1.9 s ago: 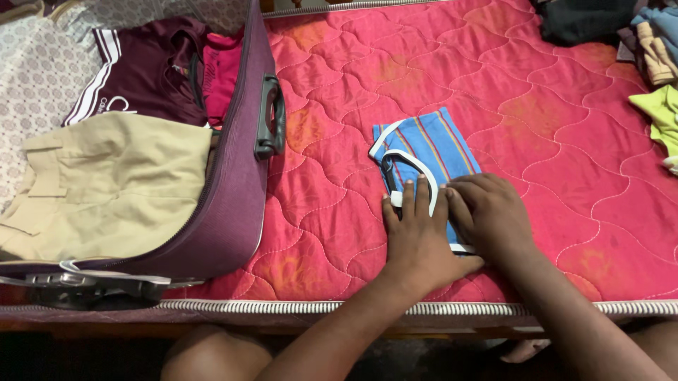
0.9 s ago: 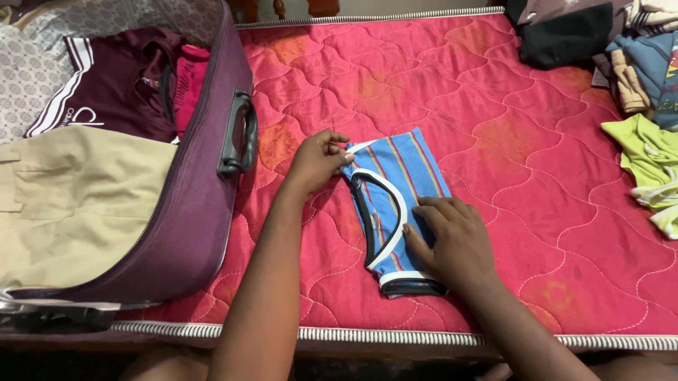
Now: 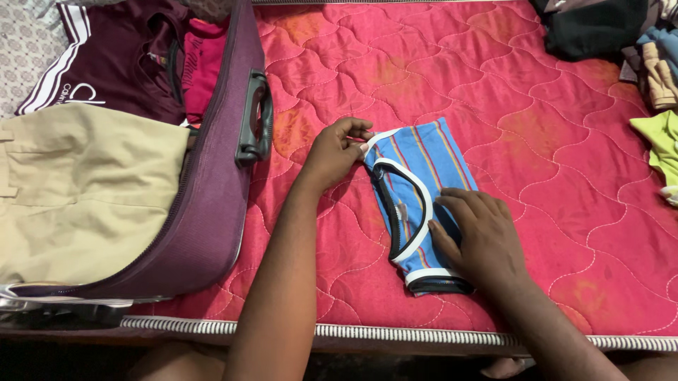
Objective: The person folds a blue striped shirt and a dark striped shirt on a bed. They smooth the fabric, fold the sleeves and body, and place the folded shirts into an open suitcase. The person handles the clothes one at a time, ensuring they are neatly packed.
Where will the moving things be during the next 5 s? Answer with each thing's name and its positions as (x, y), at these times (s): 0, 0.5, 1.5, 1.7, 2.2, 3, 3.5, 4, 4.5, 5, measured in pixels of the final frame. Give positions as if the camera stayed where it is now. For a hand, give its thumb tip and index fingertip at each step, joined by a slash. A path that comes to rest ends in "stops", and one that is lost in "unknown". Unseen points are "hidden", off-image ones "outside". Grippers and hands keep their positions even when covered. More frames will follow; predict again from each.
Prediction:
left hand: (364, 145)/(370, 126) (366, 150)/(363, 131) (364, 150)/(365, 137) (366, 149)/(366, 135) (364, 145)/(370, 130) (367, 159)/(374, 135) (368, 152)/(372, 129) (374, 144)/(372, 131) (366, 141)/(365, 148) (370, 160)/(376, 142)
right hand: (434, 225)/(441, 200) (445, 216)/(450, 205) (415, 128)/(413, 123) (388, 174)/(379, 156) (395, 179)/(382, 164) (391, 166)/(383, 156) (396, 163)/(389, 152) (395, 177)/(384, 163) (397, 161)/(391, 151) (397, 163)/(391, 153)

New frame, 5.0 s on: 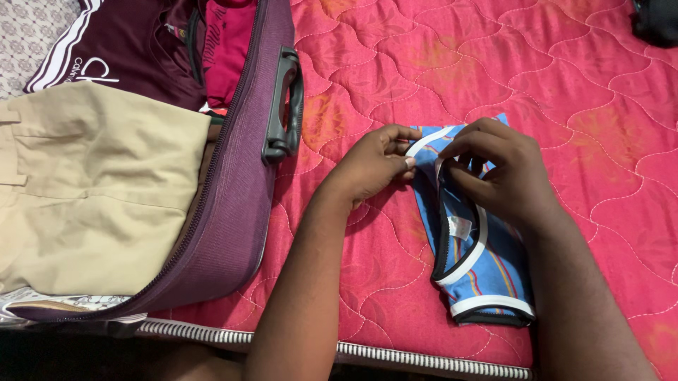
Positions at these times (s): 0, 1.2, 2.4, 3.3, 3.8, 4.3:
blue striped shirt: (471, 222) (471, 223) (472, 219) (475, 218) (477, 219) (500, 230)
left hand: (414, 160)/(422, 137) (426, 138)/(421, 115) (419, 144)/(412, 124) (471, 174)/(470, 130) (467, 194)/(459, 134) (451, 234)/(451, 219)
right hand: (451, 170)/(446, 157) (444, 177)/(437, 162) (496, 125)/(513, 115) (498, 123)/(511, 130) (557, 102)/(560, 116) (487, 352)/(468, 318)

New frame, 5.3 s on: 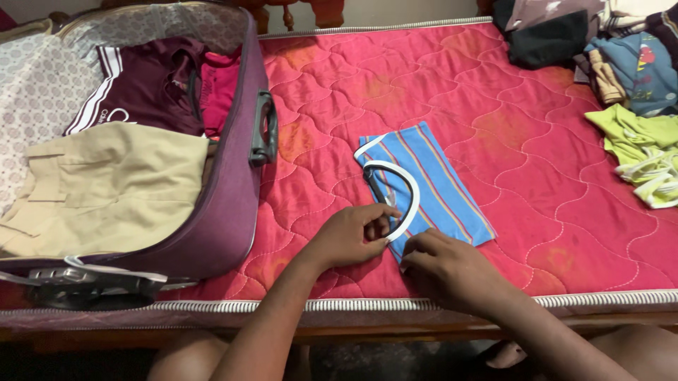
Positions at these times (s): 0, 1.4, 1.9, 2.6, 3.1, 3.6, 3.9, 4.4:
blue striped shirt: (426, 194) (424, 184) (424, 184) (431, 192) (439, 191) (438, 192) (431, 155) (275, 43)
left hand: (386, 243)/(399, 216) (417, 225)/(428, 200) (437, 251)/(432, 210) (332, 180)/(360, 178) (324, 180)/(350, 183) (325, 183)/(345, 184) (316, 180)/(336, 181) (100, 33)/(126, 62)

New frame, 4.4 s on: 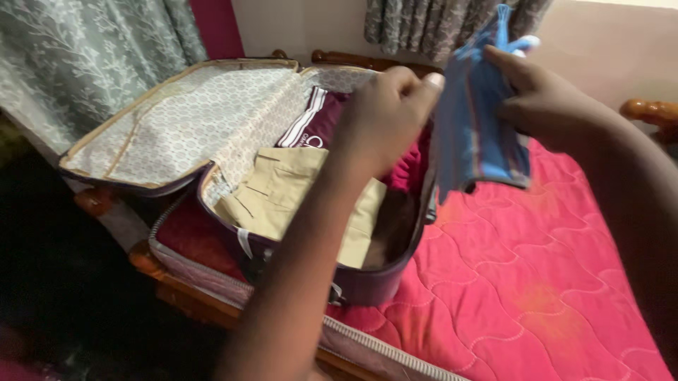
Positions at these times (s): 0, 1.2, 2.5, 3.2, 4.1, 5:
blue striped shirt: (483, 116) (403, 145) (401, 146) (397, 141) (394, 147) (407, 143)
left hand: (433, 85)/(417, 106) (375, 137)/(362, 117) (390, 160)/(393, 158) (405, 193)/(404, 187) (402, 176)/(393, 154) (372, 157)/(372, 145)
right hand: (500, 113)/(482, 52) (386, 115)/(388, 114) (376, 134)/(384, 105) (403, 124)/(410, 117) (371, 131)/(382, 107) (384, 151)/(397, 166)

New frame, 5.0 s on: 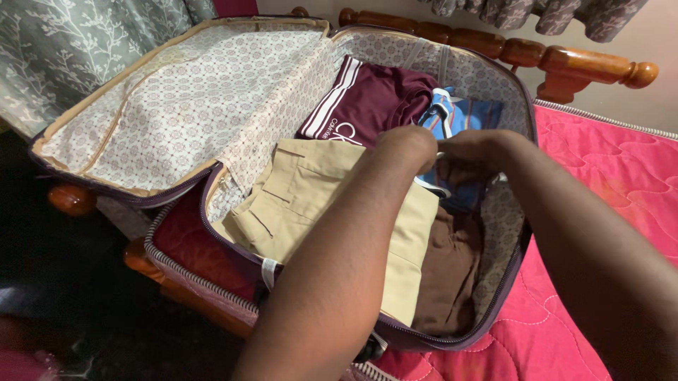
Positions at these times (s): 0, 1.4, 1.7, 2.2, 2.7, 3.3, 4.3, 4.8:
blue striped shirt: (458, 143) (467, 157) stops
left hand: (420, 168)/(420, 150) (583, 302)/(578, 275) (649, 350)/(621, 291) (664, 353)/(638, 295) (651, 345)/(622, 295) (651, 344)/(627, 298) (602, 294)/(619, 284) (600, 300)/(602, 279)
right hand: (432, 155)/(446, 176) outside outside outside outside outside outside outside

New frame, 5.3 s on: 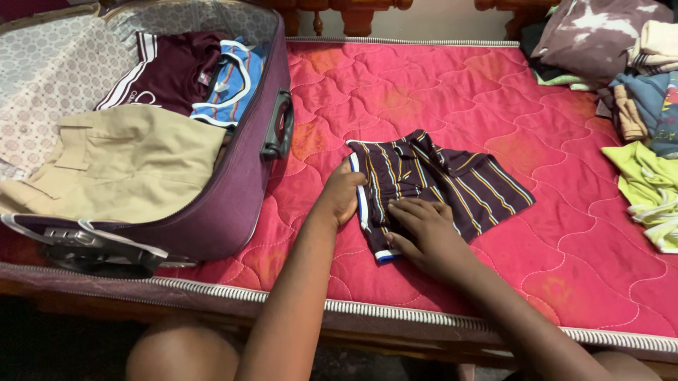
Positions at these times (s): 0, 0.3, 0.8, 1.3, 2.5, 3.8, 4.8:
dark striped shirt with white trim: (440, 193) (439, 194) (425, 198) (446, 200) (392, 197) (366, 190) (376, 192)
dark striped shorts: (406, 185) (404, 184) (634, 159) (625, 182) stops
left hand: (367, 180)/(376, 153) (367, 180)/(378, 152) (363, 180)/(369, 149) (367, 173)/(374, 138) (317, 226)/(307, 188) (349, 192)/(326, 155) (344, 165)/(321, 139)
right hand: (387, 241)/(388, 211) (391, 236)/(391, 201) (665, 181)/(672, 164) (511, 191)/(530, 181) (486, 224)/(491, 201) (445, 149)/(446, 143) (442, 139)/(455, 140)

